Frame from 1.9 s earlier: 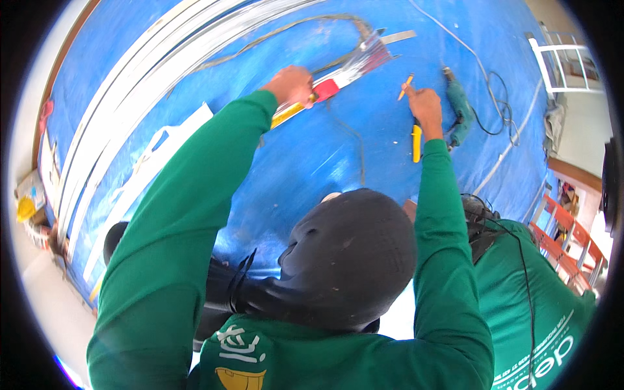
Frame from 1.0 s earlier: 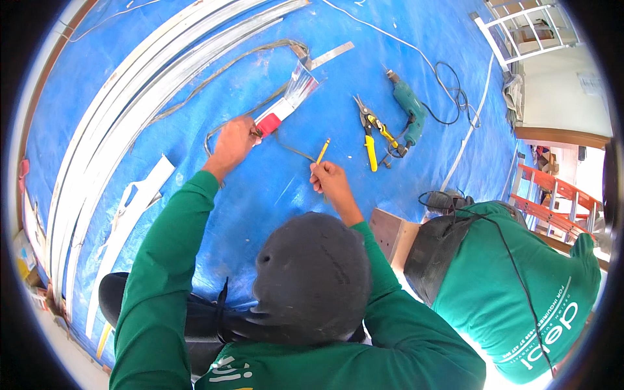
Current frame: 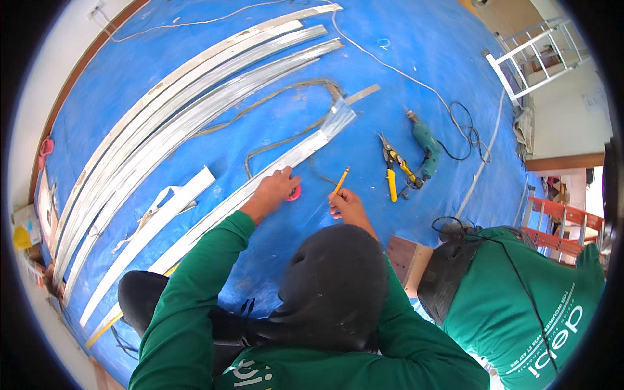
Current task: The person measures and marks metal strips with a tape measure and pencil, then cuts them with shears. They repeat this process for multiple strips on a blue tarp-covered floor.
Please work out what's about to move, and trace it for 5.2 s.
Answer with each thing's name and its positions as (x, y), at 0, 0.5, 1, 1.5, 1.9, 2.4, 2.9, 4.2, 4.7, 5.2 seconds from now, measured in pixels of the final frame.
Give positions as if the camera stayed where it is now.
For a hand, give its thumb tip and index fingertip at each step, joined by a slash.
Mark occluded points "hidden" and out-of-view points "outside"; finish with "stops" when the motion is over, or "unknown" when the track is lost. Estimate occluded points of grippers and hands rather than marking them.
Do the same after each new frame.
red tape measure: (293, 192) (276, 218) (236, 246) (223, 256) (167, 228) (153, 259) (143, 284) (161, 246) stops
yellow pencil: (341, 181) (330, 184) (330, 181) (363, 175) (341, 196) hidden hidden (355, 205) stops
left hand: (286, 192)/(298, 181) (273, 215)/(279, 207) (237, 240)/(248, 236) (218, 252)/(230, 243) (161, 232)/(172, 217) (159, 290)/(153, 275) (143, 286)/(139, 283) (75, 338)/(90, 326) (101, 369)/(92, 353) outside
right hand: (330, 196)/(331, 201) (318, 183)/(318, 181) (318, 182)/(317, 184) (356, 184)/(366, 186) (317, 211)/(326, 207) (339, 200)/(344, 190) (334, 157)/(333, 157) (302, 382)/(302, 378) outside unknown

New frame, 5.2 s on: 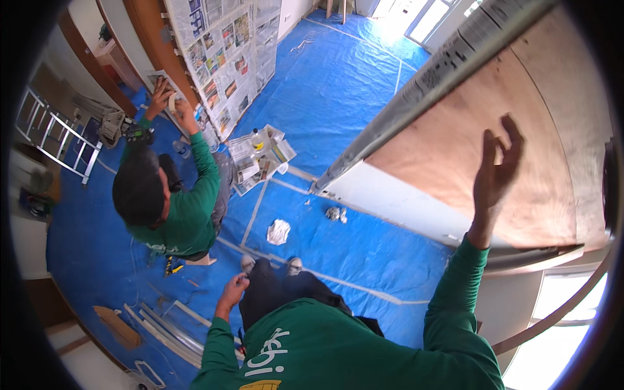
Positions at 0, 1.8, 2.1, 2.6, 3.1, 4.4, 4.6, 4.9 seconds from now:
left hand: (249, 282)/(244, 275) (261, 254)/(262, 251) (225, 316)/(229, 317) (208, 350)/(211, 348) (162, 313)/(164, 312) (203, 276)/(202, 278) (202, 281)/(202, 281) (176, 298)/(180, 299)
right hand: (487, 133)/(504, 119) (472, 47)/(510, 51) (465, 38)/(500, 34) (227, 270)/(233, 252) (185, 301)/(193, 281) (203, 299)/(204, 278) (201, 298)/(204, 279) (184, 300)/(189, 281)

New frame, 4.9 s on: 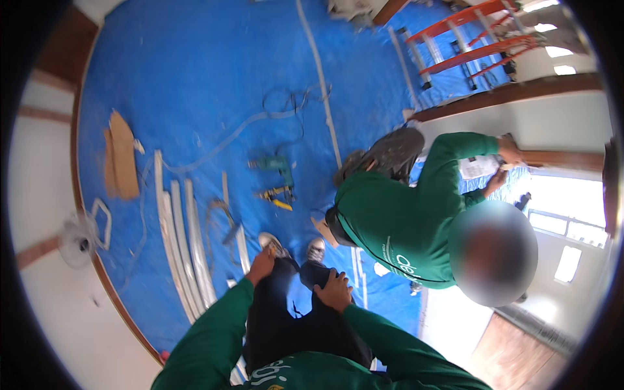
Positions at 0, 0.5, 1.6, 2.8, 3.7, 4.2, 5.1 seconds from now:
yellow pencil: hidden hidden (331, 1) outside outside outside (518, 12)
left hand: (272, 250)/(270, 250) (193, 264)/(195, 266) (327, 4)/(326, 5) outside outside outside (516, 15)/(515, 17)
right hand: (315, 286)/(335, 271) (321, 214)/(339, 189) (422, 88)/(420, 99) (471, 73)/(464, 81) outside outside/(485, 7) (512, 12)/(509, 12)

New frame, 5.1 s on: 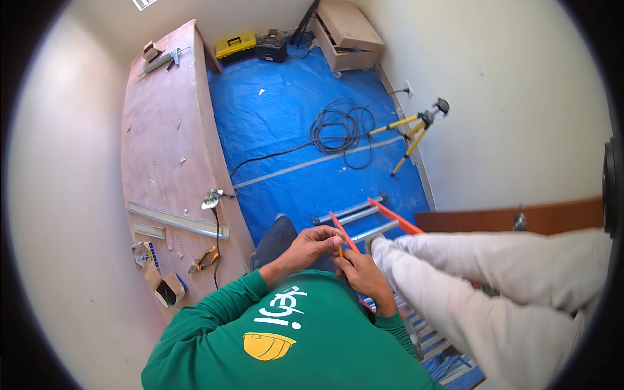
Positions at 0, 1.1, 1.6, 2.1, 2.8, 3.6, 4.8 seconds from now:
yellow pencil: (340, 252) (241, 47) (186, 50) (162, 56) stops
left hand: (338, 239)/(343, 238) (235, 42)/(237, 45) (179, 38)/(179, 41) (198, 25)/(196, 24) (233, 53)/(235, 54) (230, 40)/(230, 44) (224, 34)/(224, 37)
right hand: (338, 260)/(337, 262) (241, 44)/(244, 46) (250, 6)/(254, 8) (251, 22)/(257, 25) (257, 48)/(268, 47) (255, 48)/(266, 48) (269, 45)/(271, 48)

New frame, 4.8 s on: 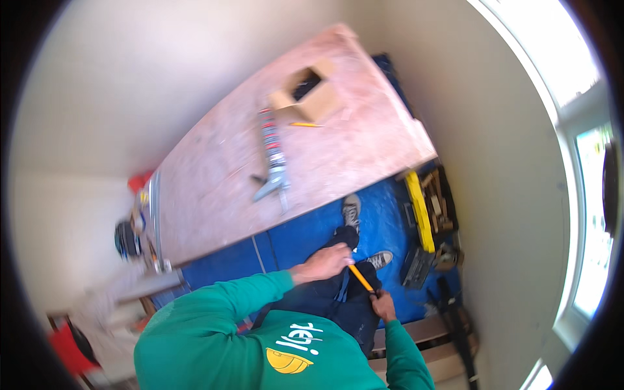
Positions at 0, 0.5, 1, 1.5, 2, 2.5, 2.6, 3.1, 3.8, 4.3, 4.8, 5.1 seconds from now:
long yellow pencil: (361, 278) (269, 291) (200, 288) (200, 287) (199, 292) (186, 306) (183, 313) (178, 354) (133, 340) (148, 334) stops
orange folding ladder: hidden (187, 332) (187, 332) (187, 332) (187, 332) (187, 332) (187, 332) (187, 332) (175, 326) (171, 311) (168, 313) (174, 321)
left hand: (352, 261)/(346, 260) (255, 287)/(256, 287) (196, 291)/(201, 289) (207, 314)/(212, 314) (208, 332)/(213, 331) (229, 353)/(233, 353) (231, 351)/(235, 352) (190, 374)/(191, 373) (146, 387)/(146, 387) (146, 385)/(145, 383) (169, 368)/(172, 366) (192, 364)/(194, 364)
right hand: (372, 295)/(379, 291) (368, 282)/(373, 280) (200, 291)/(205, 287) (199, 287)/(203, 285) (199, 292)/(202, 292) (185, 306)/(188, 305) (183, 314)/(186, 312) (177, 354)/(179, 352) (135, 342)/(134, 339) (150, 337)/(148, 332) stops

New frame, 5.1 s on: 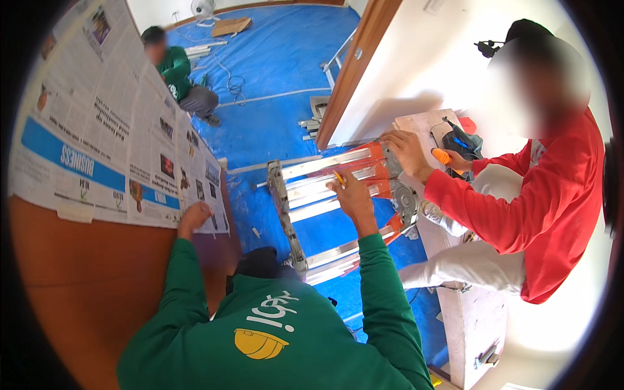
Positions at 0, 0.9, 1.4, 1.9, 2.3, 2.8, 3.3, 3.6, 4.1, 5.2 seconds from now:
long yellow pencil: (339, 178) (340, 180) (350, 189) (347, 187) (342, 188) (344, 117) (303, 95) hidden hidden hidden
orange folding ladder: (336, 210) (321, 217) (340, 211) (326, 210) (323, 200) (298, 149) (294, 110) stops
left hand: (212, 212)/(208, 210) (203, 224)/(207, 224) (229, 186)/(229, 187) (223, 159)/(223, 162) (220, 147)/(221, 148) (228, 110)/(229, 113) (213, 127)/(214, 129) (217, 116)/(219, 122) (231, 67)/(229, 74) (207, 42)/(207, 47)
right hand: (331, 185)/(337, 173) (328, 190)/(338, 180) (336, 198)/(346, 187) (332, 196)/(341, 188) (331, 196)/(342, 189) (340, 116)/(343, 122) (301, 89)/(298, 93) (310, 108)/(311, 113) (311, 54)/(312, 58) (238, 26)/(241, 29)

